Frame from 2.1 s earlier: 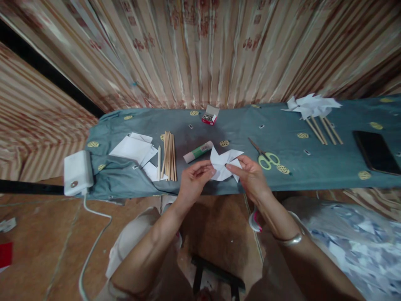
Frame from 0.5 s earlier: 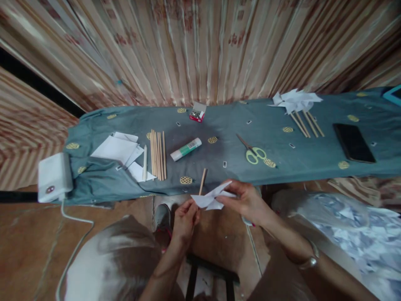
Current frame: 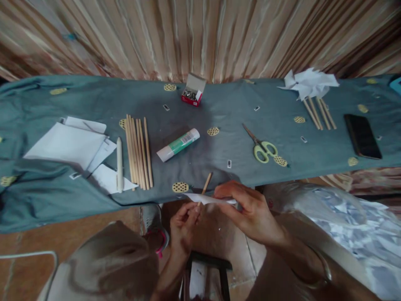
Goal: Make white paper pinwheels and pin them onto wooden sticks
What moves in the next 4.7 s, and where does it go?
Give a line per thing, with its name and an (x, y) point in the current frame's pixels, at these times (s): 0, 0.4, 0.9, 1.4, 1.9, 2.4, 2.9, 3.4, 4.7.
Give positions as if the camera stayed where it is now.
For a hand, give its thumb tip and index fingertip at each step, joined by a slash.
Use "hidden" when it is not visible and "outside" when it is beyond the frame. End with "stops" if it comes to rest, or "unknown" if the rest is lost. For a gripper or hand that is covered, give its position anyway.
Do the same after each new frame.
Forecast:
white paper pinwheel: (210, 199) (206, 191) (205, 188) (204, 189) (204, 188) (203, 187) (204, 187) (203, 187) (203, 175)
wooden stick: (203, 193) (203, 195) (202, 195) (201, 194) (202, 195) (201, 197) (201, 198) (201, 198) (199, 224)
left hand: (201, 207)/(200, 206) (201, 206)/(199, 208) (201, 206)/(199, 208) (197, 206)/(200, 211) (198, 206)/(202, 214) (198, 205)/(201, 210) (197, 205)/(200, 209) (196, 206)/(201, 210) (207, 219)/(204, 211)
right hand: (220, 200)/(216, 202) (218, 190)/(214, 193) (219, 186)/(211, 187) (218, 187)/(211, 189) (217, 186)/(211, 187) (217, 185)/(210, 185) (217, 185)/(210, 184) (216, 185)/(209, 185) (202, 178)/(206, 173)

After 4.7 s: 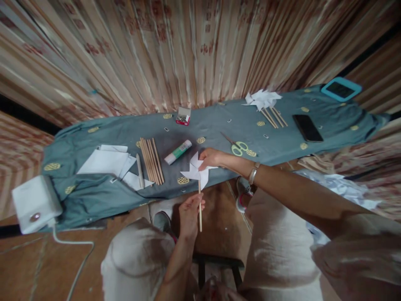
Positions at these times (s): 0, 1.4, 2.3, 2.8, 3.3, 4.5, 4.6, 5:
white paper pinwheel: (199, 170) hidden (210, 140) (212, 137) (213, 132) (217, 135) (220, 136) (221, 136)
wooden stick: (200, 201) (204, 203) (207, 172) (208, 165) (208, 161) (209, 164) stops
left hand: (204, 194)/(203, 195) (206, 195)/(205, 195) (215, 165)/(211, 167) (215, 161)/(212, 163) (214, 157)/(211, 159) (215, 163)/(210, 160) (217, 164)/(212, 161) (218, 165)/(213, 162)

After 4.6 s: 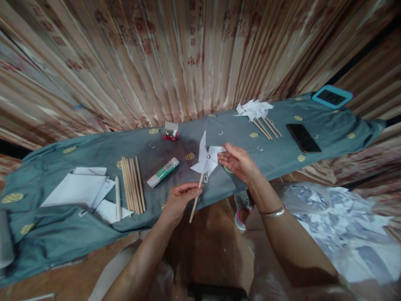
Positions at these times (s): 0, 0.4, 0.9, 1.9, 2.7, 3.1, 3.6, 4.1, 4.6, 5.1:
white paper pinwheel: (208, 156) (209, 156) (209, 156) (207, 156) (202, 154) (199, 153) (199, 153) (201, 153) (199, 152) (197, 152)
wooden stick: (199, 191) (199, 191) (200, 190) (199, 191) (197, 188) (196, 185) (195, 187) (196, 186) stops
right hand: (224, 143)/(221, 149) (219, 149)/(220, 152) (216, 162)/(214, 156) (211, 161)/(209, 152) (215, 155)/(214, 158) (210, 159)/(208, 162) (223, 148)/(222, 154) (214, 156)/(215, 157) (211, 160)/(214, 163) (204, 166)/(207, 169)

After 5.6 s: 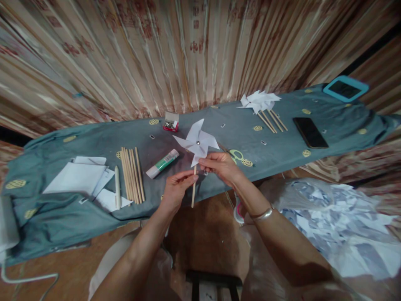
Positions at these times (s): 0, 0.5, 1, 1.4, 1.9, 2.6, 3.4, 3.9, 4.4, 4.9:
right hand: (197, 160)/(201, 165) (219, 142)/(220, 144) (212, 147)/(214, 149) (210, 149)/(213, 153) (206, 155)/(208, 158) (195, 160)/(198, 165) (209, 145)/(212, 148) (209, 150)/(210, 153) (204, 153)/(207, 156) (199, 156)/(202, 161)

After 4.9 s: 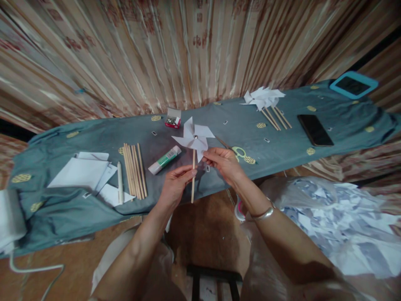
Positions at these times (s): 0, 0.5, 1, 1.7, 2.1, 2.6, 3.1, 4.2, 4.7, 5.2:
white paper pinwheel: (195, 137) (195, 138) hidden (213, 147) (212, 147) (206, 144) (194, 141) (172, 142) hidden (162, 146)
wooden stick: (194, 171) (193, 171) (194, 174) (206, 181) (205, 181) (200, 180) (186, 178) (176, 179) (171, 184) (168, 193)
left hand: (199, 171)/(195, 167) (199, 171)/(195, 167) (201, 174)/(198, 170) (209, 182)/(207, 178) (208, 182)/(206, 177) (206, 178)/(203, 174) (202, 174)/(198, 170) (199, 171)/(195, 167) (199, 171)/(196, 167) (201, 172)/(199, 169)
right hand: (202, 152)/(205, 157) (199, 154)/(202, 159) (222, 134)/(217, 144) (219, 139)/(213, 142) (217, 143)/(212, 142) (212, 145)/(209, 144) (214, 144)/(216, 148) (197, 157)/(203, 164) (189, 164)/(198, 168) (192, 168)/(199, 170)

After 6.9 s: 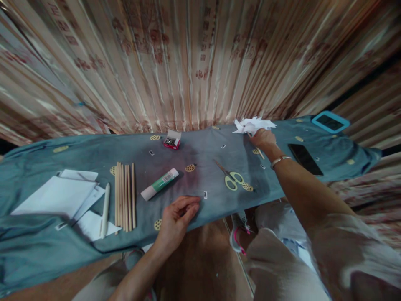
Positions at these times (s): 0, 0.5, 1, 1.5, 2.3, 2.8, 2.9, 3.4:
left hand: (199, 205)/(202, 202) (198, 249)/(202, 240) unknown

